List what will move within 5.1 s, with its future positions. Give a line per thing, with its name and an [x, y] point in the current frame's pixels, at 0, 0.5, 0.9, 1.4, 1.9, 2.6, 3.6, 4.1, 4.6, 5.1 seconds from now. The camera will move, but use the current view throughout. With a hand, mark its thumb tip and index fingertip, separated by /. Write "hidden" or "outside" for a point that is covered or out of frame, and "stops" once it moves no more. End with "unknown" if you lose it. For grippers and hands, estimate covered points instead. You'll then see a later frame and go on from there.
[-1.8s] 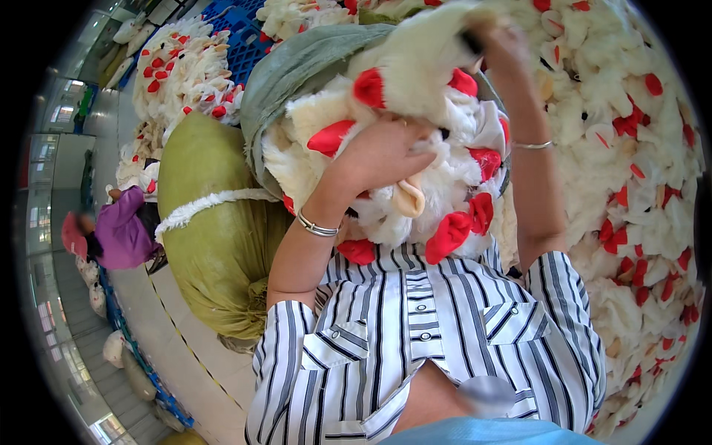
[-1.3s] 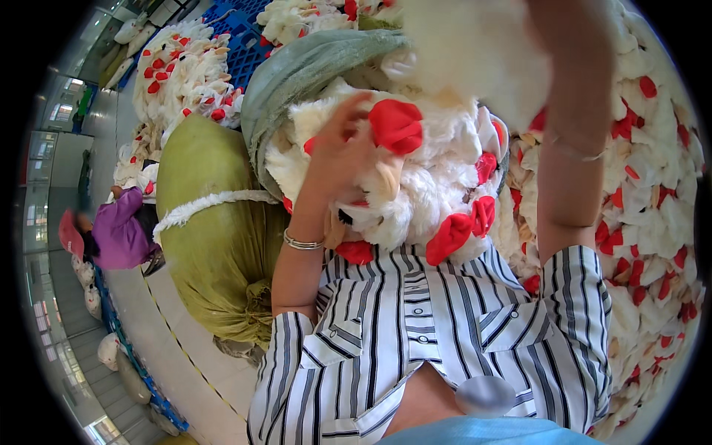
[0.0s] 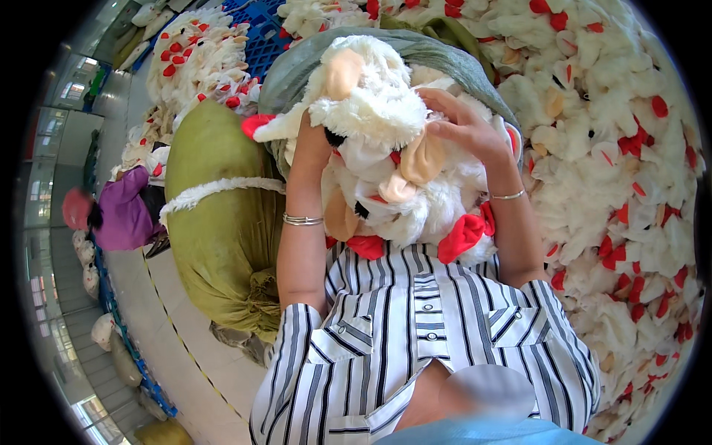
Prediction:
white plush lamb skin with red feet: [365, 98] [363, 111] [349, 112] [390, 142] [361, 119] [341, 119] [343, 103] [333, 109] [343, 108] [327, 85]
left hand: [342, 109]/[341, 97] [323, 136]/[319, 112] [230, 118]/[248, 133] [211, 163]/[229, 177] [243, 137]/[249, 160] [314, 100]/[336, 119] [294, 95]/[316, 88] [283, 108]/[302, 91] [320, 101]/[331, 92] [318, 80]/[327, 62]
right hand: [430, 127]/[419, 96] [433, 133]/[432, 101] [474, 90]/[469, 75] [566, 90]/[552, 36] [511, 62]/[485, 61] [353, 106]/[344, 80] [325, 147]/[342, 137] [374, 107]/[369, 111] [362, 141]/[359, 131] outside

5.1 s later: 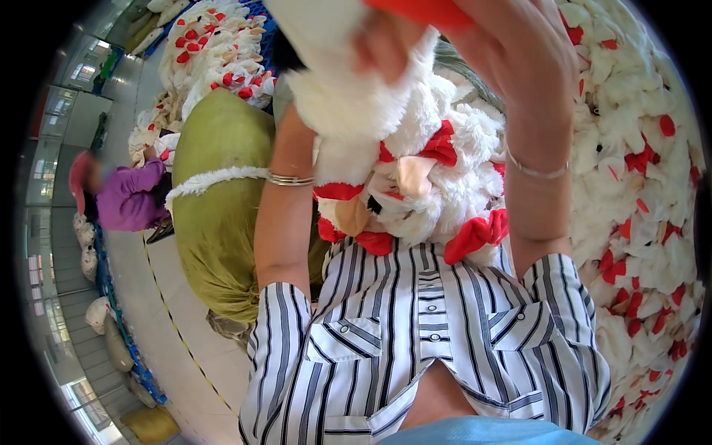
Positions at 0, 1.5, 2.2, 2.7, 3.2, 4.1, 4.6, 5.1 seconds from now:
white plush lamb skin with red feet: [350, 78] [425, 70] [403, 65] [384, 87] [377, 85] [389, 66] stops
left hand: [339, 74]/[347, 56] [449, 70]/[401, 9] [425, 81]/[429, 73] [333, 122]/[329, 112] [279, 123]/[240, 99] [412, 111]/[404, 97] [421, 114]/[420, 106] [407, 105]/[419, 79]
right hand: outside [488, 54]/[477, 47] [477, 68]/[471, 58] [481, 74]/[479, 64] [464, 80]/[450, 79] [448, 102]/[442, 76] [442, 109]/[449, 96] [454, 91]/[455, 78]

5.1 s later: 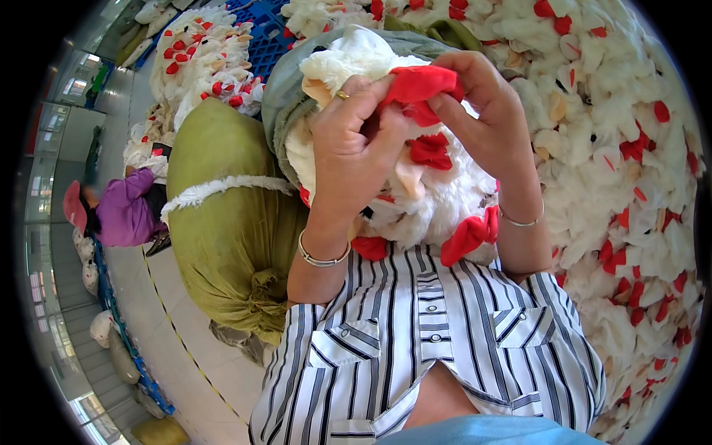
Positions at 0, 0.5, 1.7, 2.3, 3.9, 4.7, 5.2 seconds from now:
white plush lamb skin with red feet: [367, 65] [364, 58] [409, 86] [364, 79] [407, 89] [401, 80] [389, 131]
left hand: [391, 108]/[402, 80] [416, 102]/[416, 79] [306, 161]/[302, 137] [311, 122]/[305, 104] outside [314, 152]/[316, 142] [279, 181]/[292, 186]
right hand: [439, 90]/[440, 76] [439, 93]/[436, 78] [550, 38]/[541, 33] [385, 124]/[385, 112] outside [497, 104]/[487, 93] [544, 128]/[534, 142]

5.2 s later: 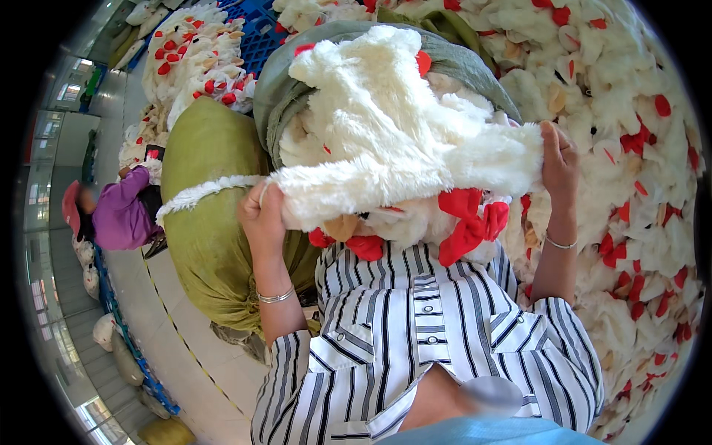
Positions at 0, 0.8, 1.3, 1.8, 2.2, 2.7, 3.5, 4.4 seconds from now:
white plush lamb skin with red feet: [384, 128] [388, 140] [380, 156] hidden hidden hidden hidden hidden
white plush lamb skin with red feet: [417, 220] [417, 220] [417, 220] [417, 220] [411, 185] [454, 110] [450, 113] [387, 59]
left hand: [272, 182]/[286, 186] [321, 136]/[332, 141] [324, 146]/[329, 157] [336, 134]/[344, 151] [350, 152]/[354, 168] [404, 212]/[405, 196] [230, 75]/[299, 117] [343, 23]/outside
right hand: [545, 124]/[534, 137] [445, 108]/[453, 127] [401, 130]/[416, 125] [615, 117]/[597, 111] [428, 146]/[427, 138] unknown

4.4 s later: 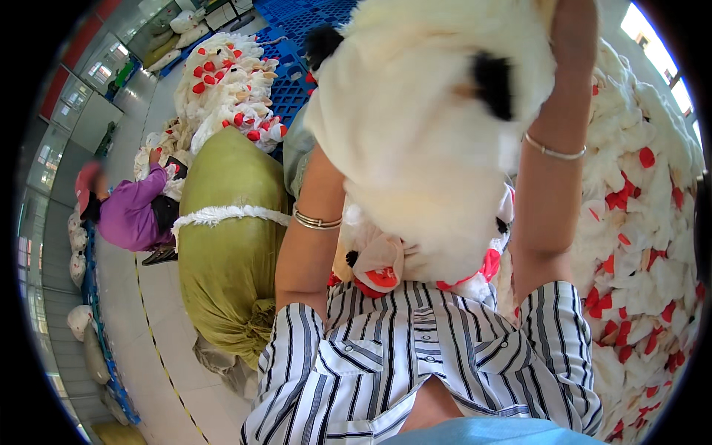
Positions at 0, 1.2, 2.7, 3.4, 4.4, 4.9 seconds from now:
white plush lamb skin with red feet: [428, 139] [415, 209] [402, 211] [409, 203] [403, 175] [406, 169]
left hand: [388, 99]/[377, 60] [364, 194]/[367, 183] [313, 185]/[322, 176] [382, 172]/[386, 165] [363, 132]/[363, 130] [351, 138]/[352, 133]

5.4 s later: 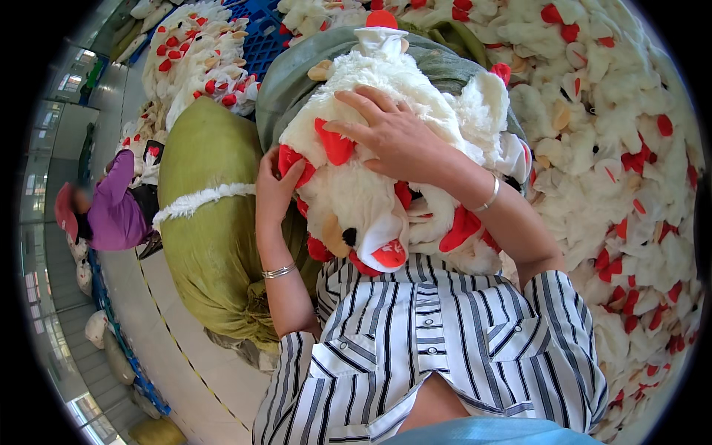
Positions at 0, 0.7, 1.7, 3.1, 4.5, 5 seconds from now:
white plush lamb skin with red feet: [384, 117] [388, 117] [390, 129] [389, 136] hidden hidden
white plush lamb skin with red feet: [436, 225] [436, 225] [436, 225] [436, 225] [436, 225] [444, 173]
left hand: [296, 160]/[287, 150] [212, 147]/[217, 136] [321, 114]/[332, 113] [340, 157]/[340, 164] [325, 149]/[325, 134] [360, 158]/[345, 139]
right hand: [367, 150]/[350, 129] [527, 47]/[520, 37] [450, 90]/[447, 121] [452, 124]/[461, 140] [466, 222]/[470, 182] [473, 98]/[475, 67]

